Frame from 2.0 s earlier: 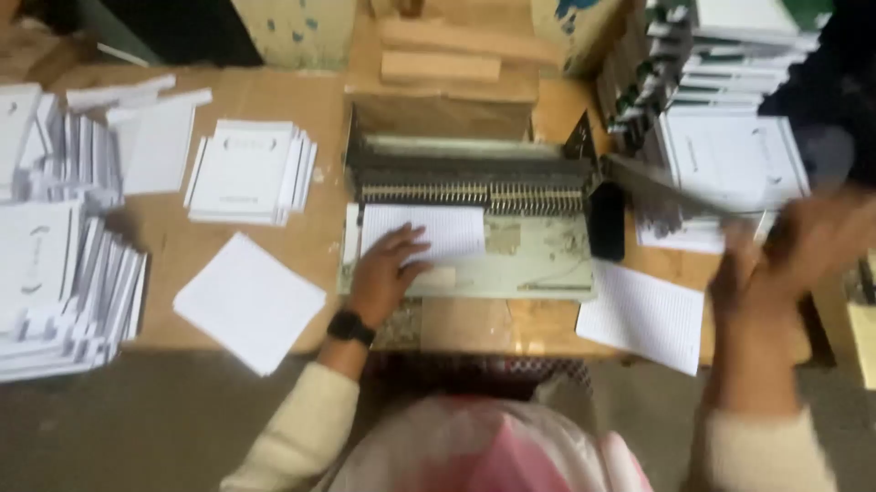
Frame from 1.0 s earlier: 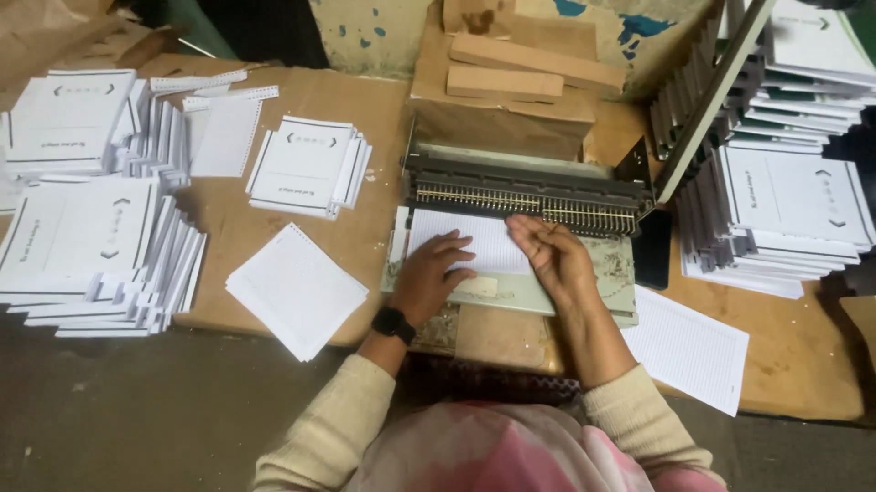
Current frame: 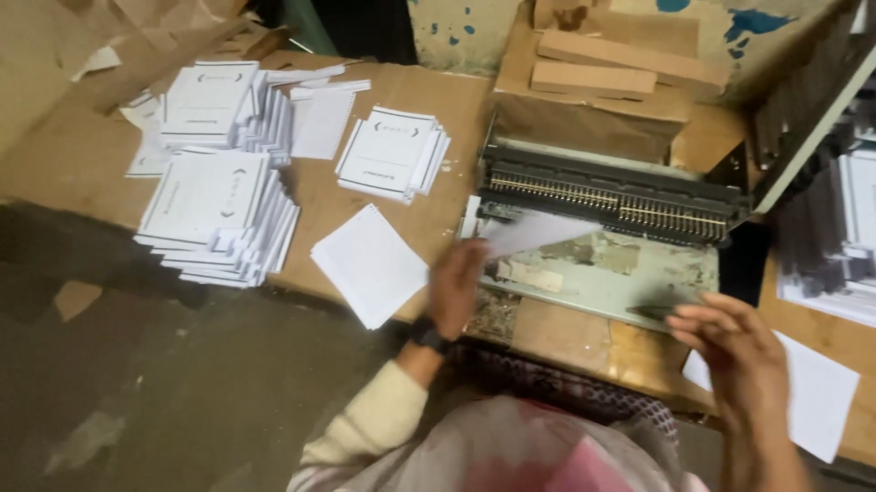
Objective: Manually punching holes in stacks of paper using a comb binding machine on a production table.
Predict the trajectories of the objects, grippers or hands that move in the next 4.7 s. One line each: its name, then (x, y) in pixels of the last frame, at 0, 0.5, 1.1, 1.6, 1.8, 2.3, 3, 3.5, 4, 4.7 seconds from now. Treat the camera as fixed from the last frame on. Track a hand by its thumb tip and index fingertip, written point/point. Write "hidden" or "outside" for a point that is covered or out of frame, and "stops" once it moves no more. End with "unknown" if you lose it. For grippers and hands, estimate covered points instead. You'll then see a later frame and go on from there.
thin batch of lined sheets: (537, 235) (375, 264) stops
thin batch of lined sheets: (808, 392) (808, 392) (808, 392) (808, 392) (793, 373) (783, 373) (782, 371) (823, 388) (618, 264) (578, 239)
left hand: (478, 255)/(486, 247) (346, 274)/(337, 277) (574, 302)/(601, 281) (805, 399)/(805, 388) (836, 399)/(809, 385) (832, 401)/(797, 383) (830, 399)/(805, 390) (795, 440)/(810, 438) (618, 309)/(630, 305) (576, 269)/(585, 257)
right hand: (707, 326)/(705, 301) (722, 358)/(718, 343) (852, 459)/(851, 465) (838, 450)/(843, 465) (830, 449)/(842, 455) (823, 449)/(828, 457) (816, 444)/(864, 429) (865, 454)/outside (666, 301)/(676, 286) (636, 257)/(644, 241)

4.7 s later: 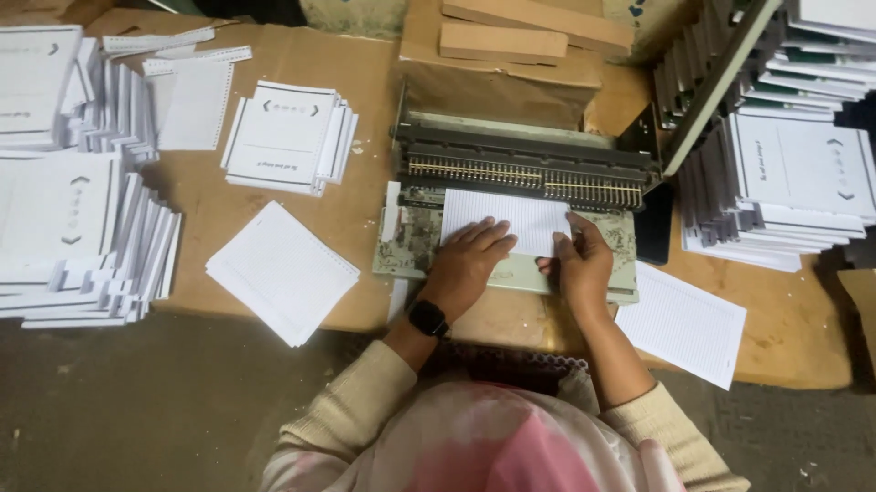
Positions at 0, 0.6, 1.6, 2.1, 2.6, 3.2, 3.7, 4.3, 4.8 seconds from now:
binding machine lever: (721, 82) (721, 82) (720, 192) (719, 244) (717, 184) (713, 102) stops
thin batch of lined sheets: (505, 224) (466, 218) (464, 220) (465, 219) (467, 214) (462, 217) (461, 212) (285, 269) (285, 269)
left hand: (507, 255)/(514, 241) (470, 249)/(474, 230) (467, 246)/(466, 229) (457, 249)/(465, 233) (466, 246)/(469, 229) (465, 245)/(464, 234) (456, 242)/(458, 240) (249, 290)/(236, 291) (360, 278)/(357, 259)
right hand: (562, 236)/(568, 218) (522, 218)/(529, 209) unknown

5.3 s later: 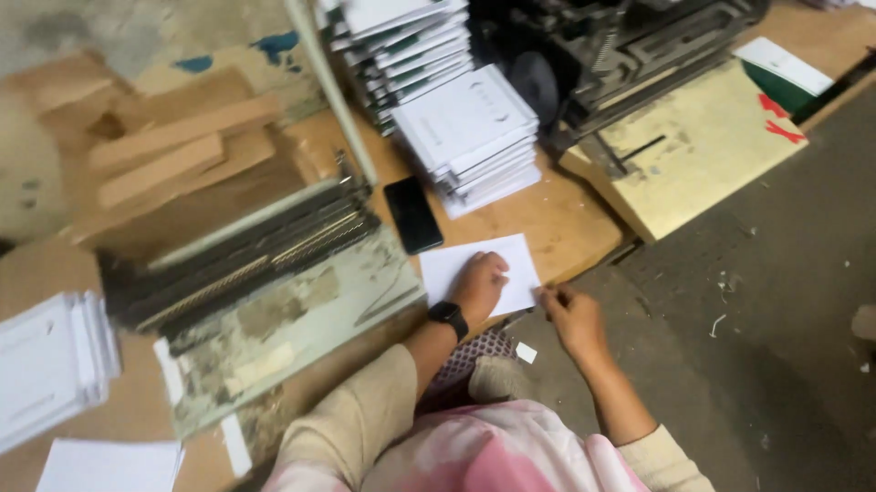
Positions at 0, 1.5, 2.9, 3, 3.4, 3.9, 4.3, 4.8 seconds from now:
binding machine lever: (333, 89) (333, 89) (333, 89) (333, 89) (333, 89) (344, 72) (436, 238) (346, 97)
thin batch of lined sheets: (479, 277) (476, 276) (260, 313) (252, 318) (238, 327) stops
left hand: (505, 279)/(503, 270) (473, 327)/(473, 331) (261, 346)/(261, 335) (255, 350)/(252, 339) (252, 353)/(245, 341) (239, 356)/(236, 343) (235, 359)/(232, 345) (240, 360)/(239, 346)
right hand: (543, 292)/(545, 298) (536, 287)/(542, 280) (294, 289)/(307, 269) (284, 298)/(299, 274) (259, 309)/(284, 283) (269, 26)/outside (457, 323)/(474, 294) (276, 49)/outside

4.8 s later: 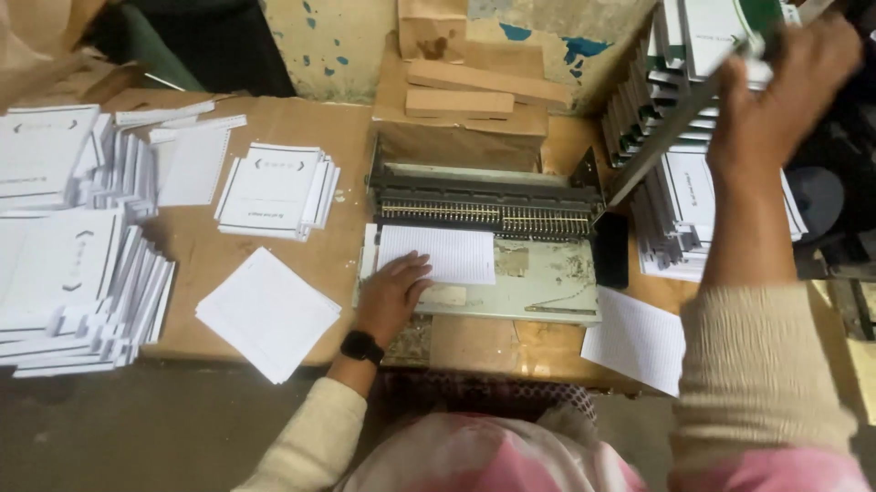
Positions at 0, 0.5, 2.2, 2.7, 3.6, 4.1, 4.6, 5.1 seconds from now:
binding machine lever: (677, 126) (637, 141) stops
thin batch of lined sheets: (437, 256) (435, 258) (268, 312) stops
thin batch of lined sheets: (635, 339) (635, 339) (635, 339) (635, 339) (642, 338) (642, 337) (640, 339) (670, 344)
left hand: (429, 282)/(431, 270) (429, 283)/(429, 273) (238, 340)/(223, 342) (499, 319)/(510, 298) (708, 353)/(676, 342) (703, 352)/(676, 344) (690, 347)/(668, 347) (660, 391)/(674, 383)
right hand: (734, 68)/(769, 34) (562, 240)/(557, 243) (697, 356)/(697, 346) (707, 390)/(708, 398) (685, 389)/(694, 399) (684, 387)/(694, 397) (690, 388)/(714, 390) (723, 389)/(736, 389)

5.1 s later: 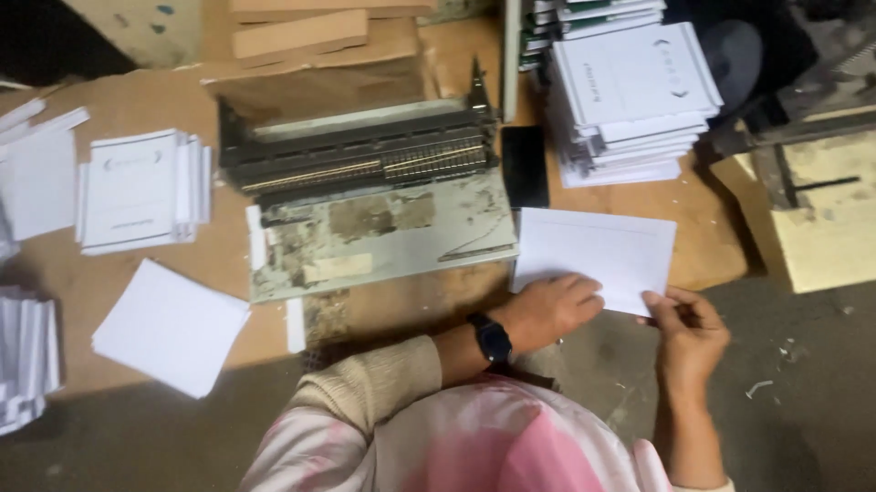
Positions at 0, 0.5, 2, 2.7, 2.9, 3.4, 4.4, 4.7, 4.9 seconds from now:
binding machine lever: (511, 55) (511, 55) (511, 55) (584, 86) (603, 95) (560, 126) (463, 108) stops
thin batch of lined sheets: (594, 260) (508, 242) (347, 216) stops
left hand: (585, 312)/(596, 302) (502, 318)/(506, 312) (337, 250)/(334, 230) (332, 245)/(330, 228) (332, 245)/(329, 228) (330, 253)/(331, 233) (336, 252)/(331, 235) (337, 252)/(333, 237) (333, 252)/(336, 244)
right hand: (649, 295)/(661, 292) (577, 262)/(588, 251) (379, 208)/(395, 194) unknown

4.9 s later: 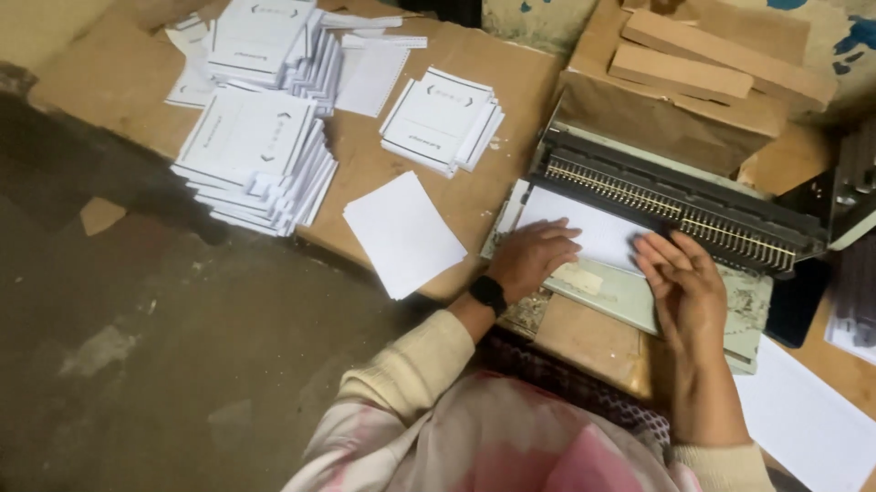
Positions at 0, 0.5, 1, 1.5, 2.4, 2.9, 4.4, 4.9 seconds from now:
thin batch of lined sheets: (404, 234) (404, 234) (404, 234) (407, 228) (407, 224) (338, 244) (539, 314) outside
thin batch of lined sheets: (582, 230) (602, 257) (609, 278) (607, 275) (609, 276) (526, 250) (414, 218) (414, 218)
left hand: (573, 258)/(578, 253) (596, 296)/(595, 294) (496, 475)/(503, 485) (418, 282)/(412, 260) (424, 274)/(404, 282) (301, 269)/(293, 273) (403, 317)/(420, 304) unknown
right hand: (666, 270)/(672, 241) (653, 305)/(643, 289) (631, 299)/(639, 291) (630, 298)/(637, 286) (627, 298)/(639, 285) (539, 234)/(549, 210) (597, 312)/(595, 299) outside

